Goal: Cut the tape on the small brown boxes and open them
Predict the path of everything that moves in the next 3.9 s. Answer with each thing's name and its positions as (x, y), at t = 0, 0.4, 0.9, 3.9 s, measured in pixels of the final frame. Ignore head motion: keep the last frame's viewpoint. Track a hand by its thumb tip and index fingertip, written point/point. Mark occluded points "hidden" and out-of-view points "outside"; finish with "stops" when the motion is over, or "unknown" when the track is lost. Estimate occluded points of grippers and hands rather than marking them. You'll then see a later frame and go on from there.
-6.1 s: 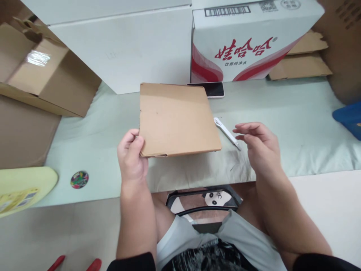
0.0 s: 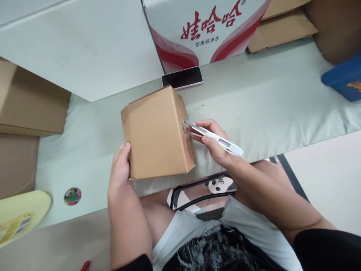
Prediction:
small brown cardboard box: (159, 134) (158, 135) (159, 134) (176, 126)
white utility knife: (216, 139) (218, 138) (214, 137) (234, 133)
left hand: (130, 141)/(134, 145) (131, 142)/(133, 146) (132, 141)/(133, 146) (146, 139)/(157, 144)
right hand: (199, 136)/(194, 127) (200, 132)/(200, 130) (195, 130)/(195, 129) (225, 120)/(220, 117)

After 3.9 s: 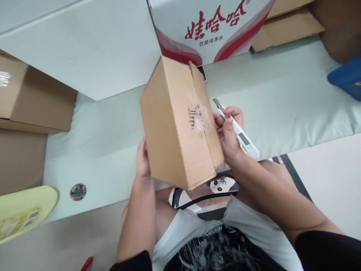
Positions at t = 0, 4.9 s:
small brown cardboard box: (179, 124) (156, 122)
left hand: (150, 137)/(160, 143) (129, 132)/(136, 128)
right hand: (229, 118)/(223, 116) (198, 130)/(195, 125)

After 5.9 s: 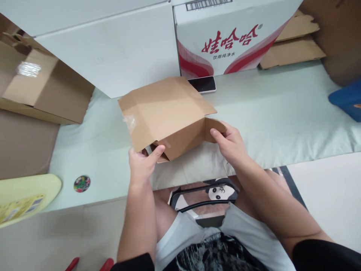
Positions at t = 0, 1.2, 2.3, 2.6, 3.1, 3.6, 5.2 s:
small brown cardboard box: (169, 119) (170, 117) (171, 117) (171, 116) (171, 117) (170, 116) (166, 148)
right hand: (210, 129)/(204, 125) (210, 130)/(205, 127) (211, 131)/(205, 128) (211, 131)/(205, 127) (211, 132)/(205, 129) (212, 131)/(205, 126) (208, 158)/(197, 158)

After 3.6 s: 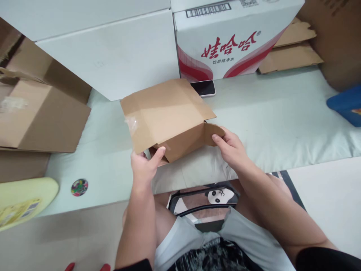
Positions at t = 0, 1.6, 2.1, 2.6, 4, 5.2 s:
small brown cardboard box: (170, 120) (166, 152) (187, 158) (187, 163) (182, 125) outside
right hand: (211, 135)/(205, 130) (208, 163)/(197, 162) (253, 137)/(216, 154) (242, 144)/(214, 136) (238, 120)/(225, 126) (358, 92)/(346, 79)

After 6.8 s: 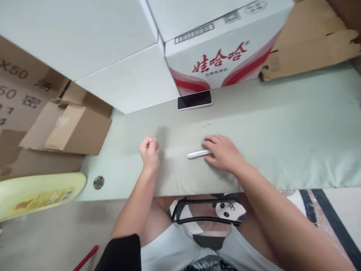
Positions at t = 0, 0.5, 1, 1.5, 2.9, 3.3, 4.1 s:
white utility knife: (200, 154) (165, 151) (91, 168) (74, 171) (151, 163) (123, 153) (108, 148)
small brown cardboard box: (73, 129) (73, 129) (73, 129) (76, 130) (197, 75) (197, 126) (178, 139)
left hand: (158, 138)/(152, 149) (154, 151)/(159, 148) (118, 143)/(122, 146) (103, 144)/(113, 148) (166, 143)/(166, 148) (138, 132)/(138, 140) (124, 143)/(132, 143)
right hand: (205, 155)/(200, 147) (178, 155)/(184, 153) (108, 122)/(108, 121) (72, 110)/(77, 103) (248, 89)/(250, 77) (236, 128)/(239, 124) (222, 141)/(246, 120)

